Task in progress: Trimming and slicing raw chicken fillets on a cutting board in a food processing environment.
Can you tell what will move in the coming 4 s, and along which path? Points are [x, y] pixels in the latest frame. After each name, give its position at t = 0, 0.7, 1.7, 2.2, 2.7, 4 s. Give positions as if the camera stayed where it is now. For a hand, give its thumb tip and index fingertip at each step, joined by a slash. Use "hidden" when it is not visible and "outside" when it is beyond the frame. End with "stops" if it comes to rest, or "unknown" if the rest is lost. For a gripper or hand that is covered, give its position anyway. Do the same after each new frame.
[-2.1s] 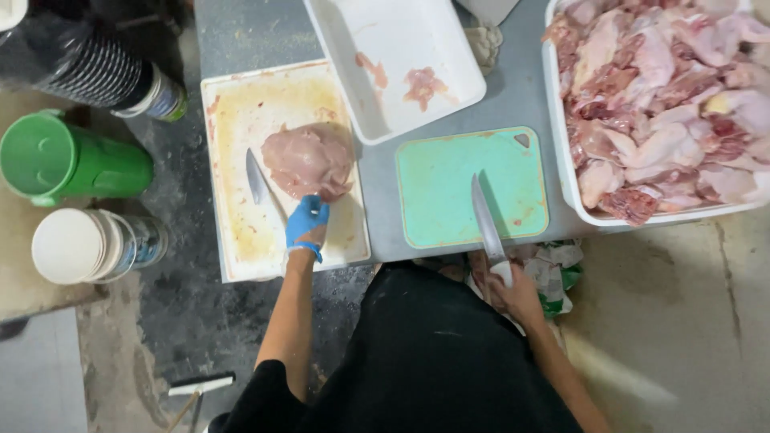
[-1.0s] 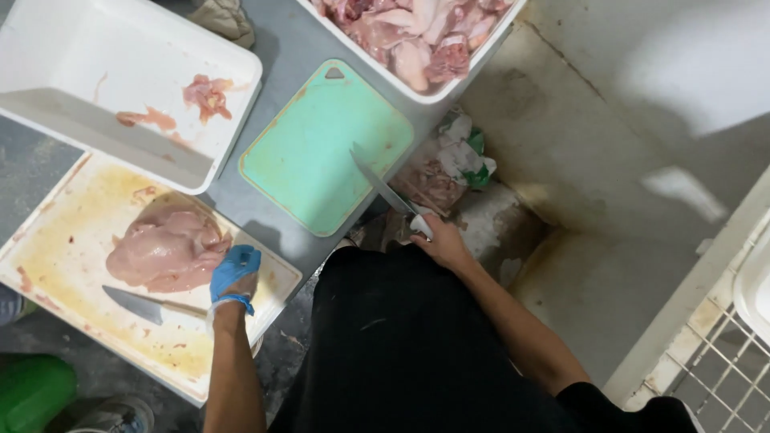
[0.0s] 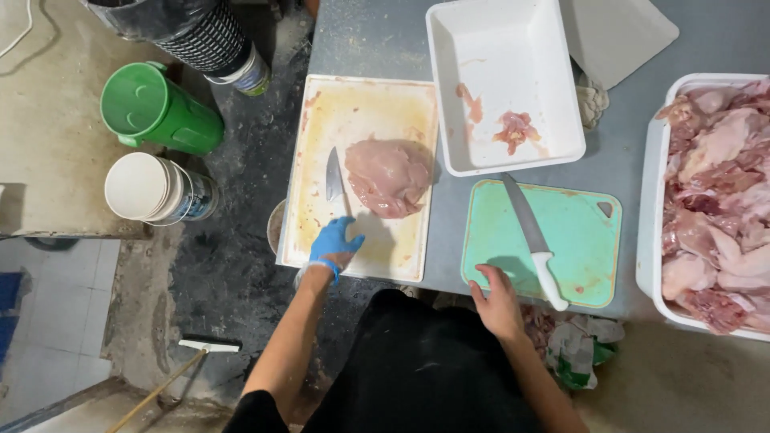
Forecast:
clump of chicken trimmings: [516, 130] [516, 130] [516, 130] [518, 142] [522, 137] [593, 207]
left hand: [364, 237]/[354, 221] [398, 261]/[393, 250] [481, 103]/[476, 85] [500, 150]/[513, 146] [519, 153]/[531, 140] [572, 168]/[579, 162]
right hand: [472, 284]/[478, 266] [511, 270]/[509, 265] [543, 298]/[537, 300] [546, 281]/[539, 283] [550, 273]/[544, 269] [548, 292]/[541, 292]

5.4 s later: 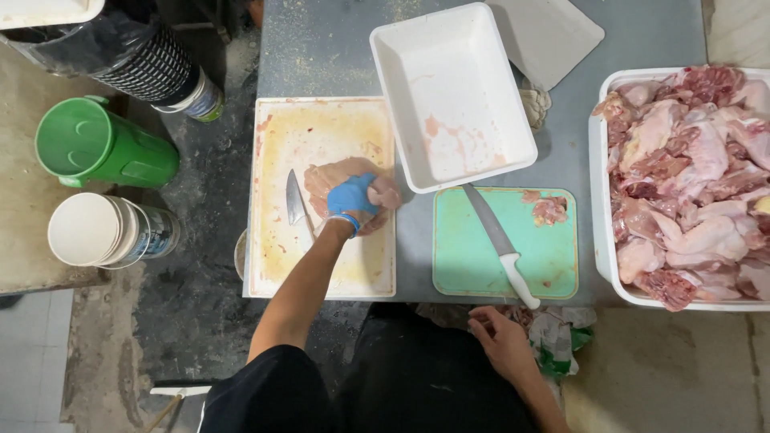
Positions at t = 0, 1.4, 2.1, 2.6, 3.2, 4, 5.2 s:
thin raw chicken fillet: [380, 192] [428, 88] hidden hidden hidden hidden hidden
small raw chicken fillet: hidden [382, 156] [433, 88] [433, 88] [433, 88] [433, 88] hidden
plump raw chicken fillet: hidden [353, 187] [353, 187] [373, 189] [370, 148] [416, 81] hidden
raw chicken fillet: hidden hidden [355, 216] [355, 216] [355, 216] [372, 216] [428, 71]
left hand: [384, 198]/[376, 190] [373, 148]/[378, 143] [363, 166]/[362, 134] [364, 204]/[368, 173] [354, 130]/[381, 142] [375, 232]/[382, 198] [383, 166]/[372, 137]

